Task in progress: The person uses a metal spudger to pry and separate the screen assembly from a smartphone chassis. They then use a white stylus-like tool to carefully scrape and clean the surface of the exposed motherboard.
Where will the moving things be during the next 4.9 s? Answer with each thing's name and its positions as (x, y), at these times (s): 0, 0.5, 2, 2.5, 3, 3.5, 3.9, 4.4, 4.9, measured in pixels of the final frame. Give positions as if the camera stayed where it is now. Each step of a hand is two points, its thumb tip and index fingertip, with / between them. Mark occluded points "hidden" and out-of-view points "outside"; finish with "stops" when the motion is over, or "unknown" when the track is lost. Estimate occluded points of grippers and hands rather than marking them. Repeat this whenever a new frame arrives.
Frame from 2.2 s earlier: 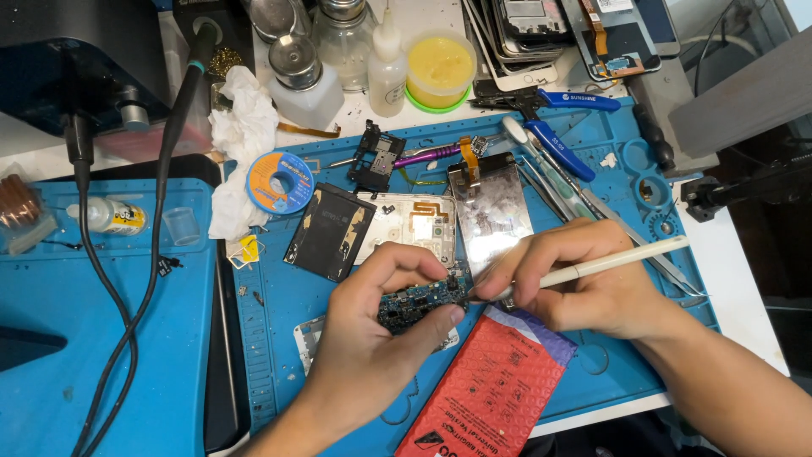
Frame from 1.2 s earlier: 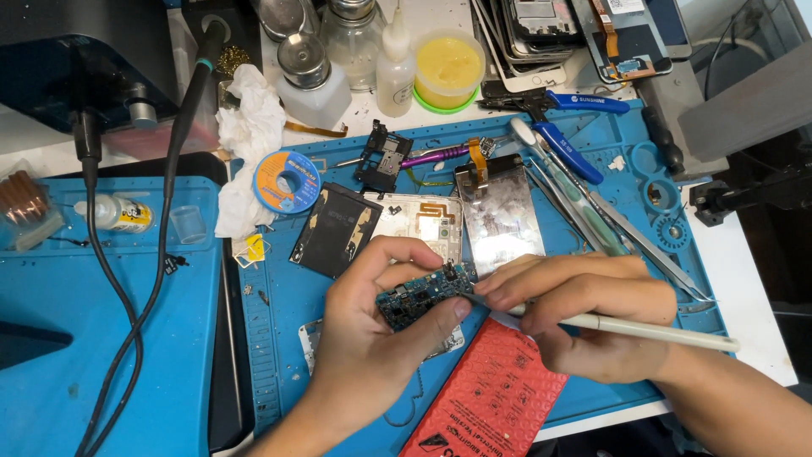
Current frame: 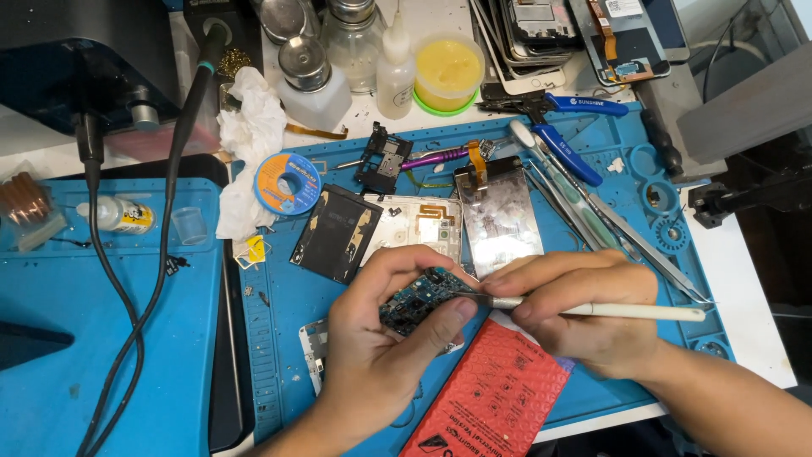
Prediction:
white-handled scraper tool: (582, 308) (585, 302) (586, 309) (581, 350) (578, 367) (582, 350) (582, 313) stops
right hand: (519, 317)/(520, 319) (530, 320)/(530, 317) (525, 318)/(525, 317) (512, 339)/(506, 329) (515, 359)/(503, 335) (512, 344)/(511, 332) (519, 322)/(524, 316) stops

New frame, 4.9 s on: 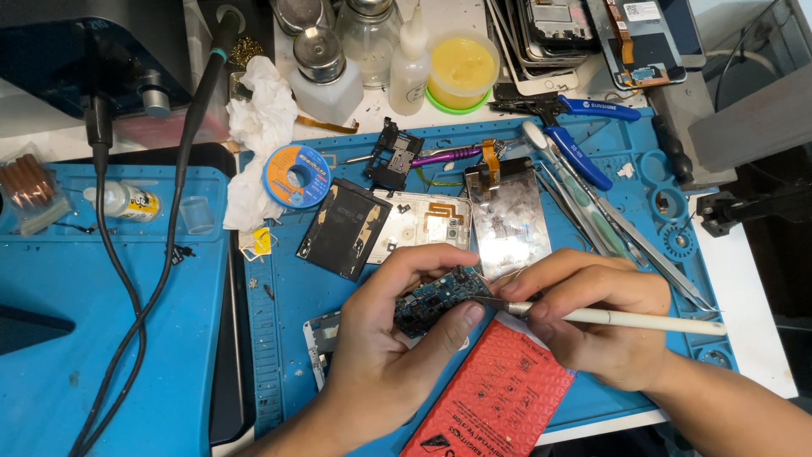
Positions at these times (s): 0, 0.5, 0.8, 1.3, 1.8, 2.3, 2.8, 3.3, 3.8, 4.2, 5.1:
white-handled scraper tool: (600, 317) (599, 316) (599, 316) (599, 317) (601, 318) (608, 314) (618, 321) stops
left hand: (470, 301)/(472, 262) (467, 301)/(472, 259) (466, 299)/(472, 257) (466, 297)/(471, 256) (465, 297)/(468, 252) (460, 291)/(481, 279) (477, 304)/(487, 299) stops
right hand: (533, 322)/(536, 319) (534, 320)/(537, 318) (534, 320)/(536, 318) (534, 324)/(536, 320) (538, 319)/(538, 320) (543, 323)/(544, 317) (560, 332)/(565, 324) (560, 333)/(566, 325) (563, 341)/(563, 334) (561, 341)/(565, 333) (566, 331)/(569, 328)

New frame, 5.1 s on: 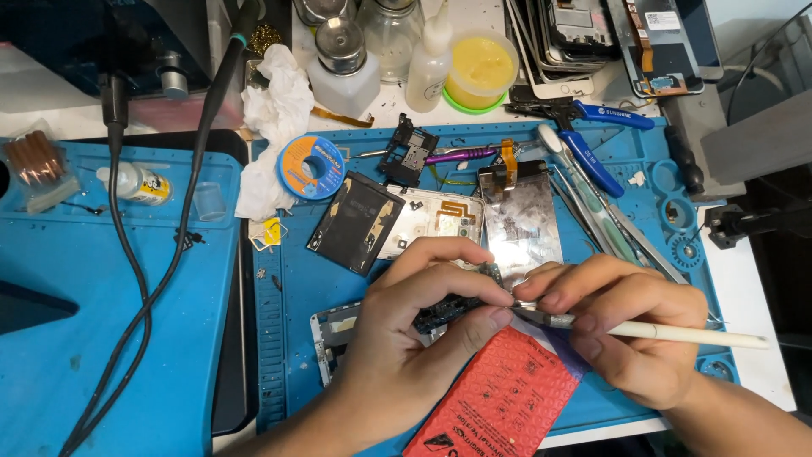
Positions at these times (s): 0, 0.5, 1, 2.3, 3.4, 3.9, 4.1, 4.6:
blue phone motherboard: (453, 306) (449, 306) (445, 295) (510, 276) (501, 261) (493, 260) (486, 257) (488, 264)
white-handled scraper tool: (637, 330) (636, 330) (664, 334) (623, 290) (611, 280) (609, 283) (599, 276) (599, 273)
left hand: (499, 307)/(506, 301) (496, 308)/(504, 299) (491, 294)/(494, 287) (464, 273)/(465, 243) (463, 261)/(471, 248) (456, 258)/(458, 241) (450, 255)/(455, 242) (457, 265)/(454, 244)
right hand: (582, 335)/(585, 332) (584, 338)/(585, 332) (644, 342)/(584, 308) (536, 283)/(548, 257) (526, 284)/(543, 250) (524, 283)/(540, 245) (524, 275)/(531, 235) (525, 264)/(530, 247)

